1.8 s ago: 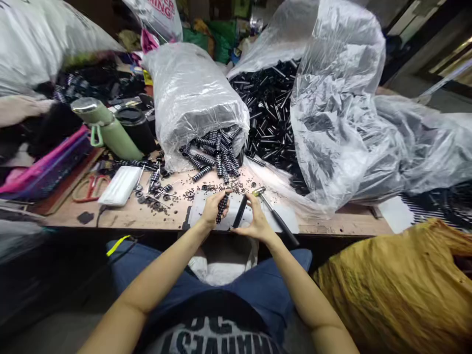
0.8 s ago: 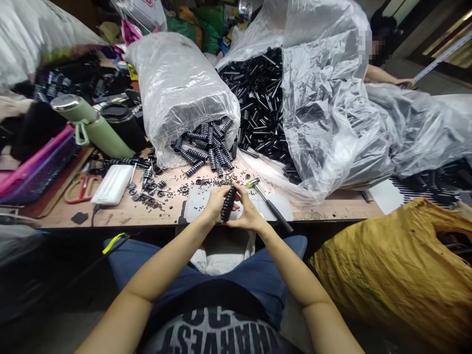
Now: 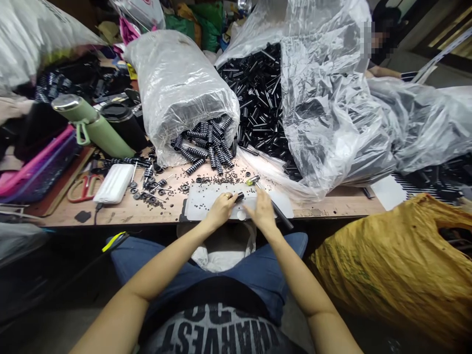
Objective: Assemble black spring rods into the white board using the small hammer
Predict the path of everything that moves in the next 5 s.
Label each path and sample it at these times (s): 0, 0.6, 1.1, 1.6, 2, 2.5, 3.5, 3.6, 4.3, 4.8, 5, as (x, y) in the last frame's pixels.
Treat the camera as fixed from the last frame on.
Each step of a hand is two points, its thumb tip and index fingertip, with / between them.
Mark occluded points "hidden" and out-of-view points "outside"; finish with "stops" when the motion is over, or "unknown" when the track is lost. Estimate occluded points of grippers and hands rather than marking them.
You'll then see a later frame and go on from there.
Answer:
small hammer with yellow-green tip: (274, 206) (260, 201) (239, 201) (261, 200) stops
black ribbed spring rod: hidden hidden hidden hidden (203, 166) (221, 182) (220, 187) (220, 191) (223, 203) (227, 201) (230, 197)
smooth black rod: hidden hidden hidden hidden (246, 148) (230, 190) (246, 206) (248, 204) (228, 201) (230, 198) (234, 195)
left hand: (232, 203)/(239, 195) (239, 209)/(238, 194) (233, 206)/(237, 195) (203, 164)/(202, 163) (207, 167)/(207, 165) (233, 184)/(227, 187) (225, 189)/(224, 182) (222, 180)/(225, 177) (228, 183)/(232, 188) (232, 188)/(235, 187) (231, 201)/(235, 190)
right hand: (245, 204)/(253, 190) (263, 212)/(261, 218) (248, 206)/(248, 213) (260, 176)/(260, 176) (253, 152)/(251, 153) (227, 206)/(225, 170) (240, 217)/(250, 191) (242, 219)/(251, 190) (220, 223)/(229, 181) (219, 214)/(234, 183) (236, 204)/(245, 186)

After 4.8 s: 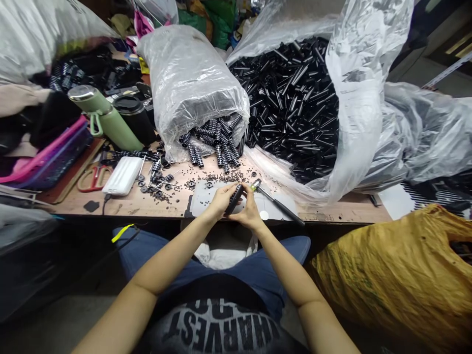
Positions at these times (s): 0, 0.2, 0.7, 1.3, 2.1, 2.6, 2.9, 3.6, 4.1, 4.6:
small hammer with yellow-green tip: (277, 204) (277, 204) (259, 201) (227, 211) (278, 194) (283, 204) stops
black ribbed spring rod: hidden hidden hidden hidden hidden (220, 172) (227, 174) (232, 196) (212, 198) (216, 187)
smooth black rod: hidden hidden hidden hidden hidden hidden (247, 168) (241, 186) (236, 200) (234, 193)
left hand: (239, 187)/(242, 187) (237, 200)/(241, 190) (231, 199)/(239, 192) (242, 212)/(246, 195) (203, 153)/(200, 150) (220, 176)/(217, 163) (239, 176)/(234, 175) (230, 197)/(233, 193) (212, 201)/(209, 196) (230, 186)/(230, 193)
right hand: (225, 213)/(241, 183) (242, 203)/(252, 186) (261, 208)/(260, 215) (233, 216)/(234, 216) (274, 186)/(276, 185) (282, 143)/(280, 143) (250, 158)/(249, 161) (246, 181)/(238, 190) (248, 198)/(243, 189) (246, 192)/(243, 190)

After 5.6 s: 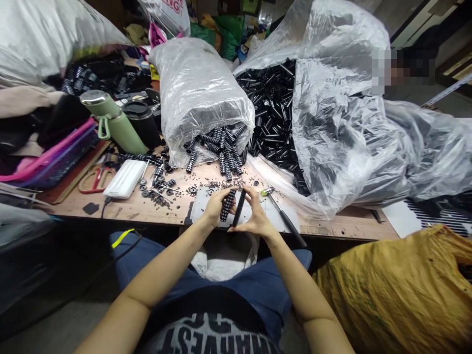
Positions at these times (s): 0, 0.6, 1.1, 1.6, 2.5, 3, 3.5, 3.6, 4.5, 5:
small hammer with yellow-green tip: (284, 215) (284, 215) (282, 214) (263, 212) (270, 207) (281, 218) stops
smooth black rod: (239, 207) (236, 208) (240, 206) (229, 208) hidden hidden hidden hidden hidden hidden
black ribbed spring rod: hidden hidden hidden hidden (189, 149) (213, 187) (240, 186) (241, 188) (236, 212) (239, 208)
smooth black rod: hidden hidden hidden hidden hidden hidden (246, 200) (249, 197) (240, 211) (243, 206)
left hand: (231, 188)/(237, 188) (239, 193)/(242, 197) (232, 209)/(239, 203) (247, 224)/(245, 204) (197, 158)/(195, 149) (222, 175)/(219, 177) (253, 194)/(248, 190) (252, 196)/(248, 191) (246, 193)/(247, 195) (244, 208)/(246, 197)
right hand: (231, 229)/(244, 187) (226, 224)/(240, 192) (279, 214)/(281, 216) (263, 220)/(257, 224) (271, 201)/(274, 201) (286, 166)/(282, 166) (244, 208)/(242, 195) (242, 210)/(249, 184) (231, 228)/(245, 191) (234, 218)/(245, 193)

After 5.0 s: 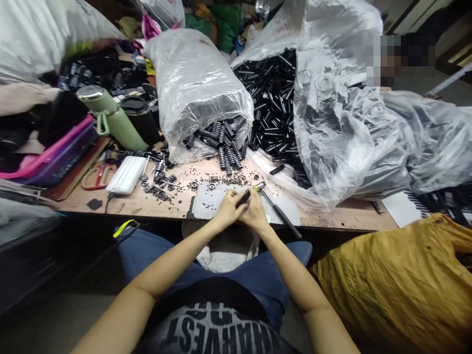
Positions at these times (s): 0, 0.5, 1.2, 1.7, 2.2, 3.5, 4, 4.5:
small hammer with yellow-green tip: (279, 209) (278, 203) (252, 200) (275, 212) stops
black ribbed spring rod: (239, 200) (236, 200) (228, 198) hidden hidden hidden hidden hidden
smooth black rod: (243, 198) (242, 199) (232, 198) hidden hidden hidden hidden hidden
white woven sack: (224, 249) (224, 249) (224, 249) (220, 247) (214, 245) (221, 243) stops
clear plastic bag of ribbed rods: (201, 93) (201, 93) (201, 93) (201, 93) (201, 93) (196, 85) (203, 84) (208, 84)
left hand: (244, 200)/(246, 189) (232, 200)/(241, 194) (241, 205)/(246, 195) (215, 240)/(211, 242) (196, 242)/(191, 239) (177, 177)/(160, 167) (189, 139)/(177, 127) unknown
right hand: (234, 210)/(245, 185) (274, 209)/(273, 212) (252, 206)/(251, 213) (246, 240)/(252, 242) (236, 237)/(241, 234) (168, 104)/(173, 107) unknown

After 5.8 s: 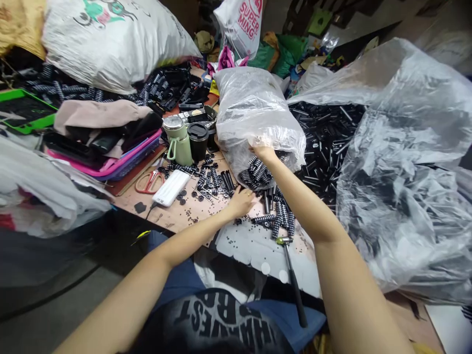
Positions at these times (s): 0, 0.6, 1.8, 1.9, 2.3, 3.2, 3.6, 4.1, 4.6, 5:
small hammer with yellow-green tip: (294, 280) (294, 280) (294, 280) (294, 280) (294, 280) (294, 280) (294, 280) (294, 280) (310, 260) (304, 265)
black ribbed spring rod: hidden hidden hidden hidden (236, 191) (248, 248) (249, 252) (252, 240) (253, 246) (254, 244)
smooth black rod: hidden hidden (248, 253) (259, 260) (288, 260) (253, 246) (254, 249) (255, 241) (260, 246) (261, 245)
left hand: (255, 201)/(255, 194) (224, 215)/(228, 206) (249, 234)/(247, 229) (242, 211)/(237, 204) (243, 195)/(238, 187) (258, 224)/(258, 230) (261, 227)/(260, 237) (253, 246)/(260, 234) (253, 246)/(262, 244) (252, 245)/(262, 243)
right hand: (246, 147)/(249, 143) (249, 269)/(245, 266) (241, 268)/(254, 235) (247, 272)/(263, 244) (278, 263)/(296, 248) (243, 270)/(263, 228) (240, 267)/(260, 230) (251, 247)/(258, 232) (307, 254)/(308, 254) (302, 266)/(305, 272)

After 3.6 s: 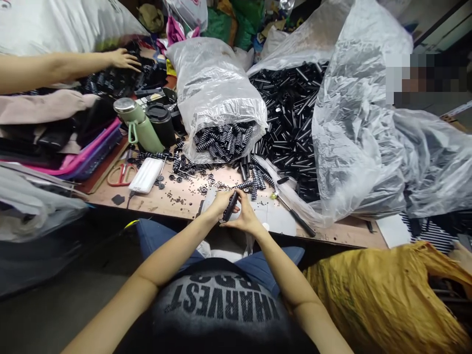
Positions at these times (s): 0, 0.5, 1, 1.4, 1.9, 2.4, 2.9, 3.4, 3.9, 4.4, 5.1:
small hammer with yellow-green tip: (294, 213) (294, 213) (287, 206) (284, 212) (259, 214) (261, 210) (285, 211) (286, 215) (288, 221) stops
smooth black rod: (232, 205) (237, 203) (242, 206) (242, 204) (236, 205) (242, 204) hidden hidden hidden hidden hidden
black ribbed spring rod: hidden hidden hidden hidden hidden (241, 184) (243, 184) (248, 189) (236, 196) (235, 206) (239, 203)
smooth black rod: hidden hidden hidden hidden hidden hidden hidden (261, 190) (251, 199) (240, 203) (243, 201)
left hand: (236, 186)/(237, 194) (236, 207)/(241, 196) (235, 206)/(244, 204) (235, 206)/(243, 202) (242, 214)/(244, 202) (239, 212)/(245, 205) (258, 194)/(260, 192) (255, 194)/(252, 191) (244, 184)/(246, 187) (243, 187)/(245, 191) (238, 206)/(245, 200)
right hand: (223, 220)/(234, 188) (235, 209)/(238, 194) (283, 203)/(285, 204) (280, 212)/(284, 217) (260, 217)/(257, 229) (261, 215)/(258, 222) (283, 204)/(285, 205) (267, 183)/(261, 182) (242, 214)/(256, 182) (231, 223)/(246, 186) (253, 210)/(264, 199)

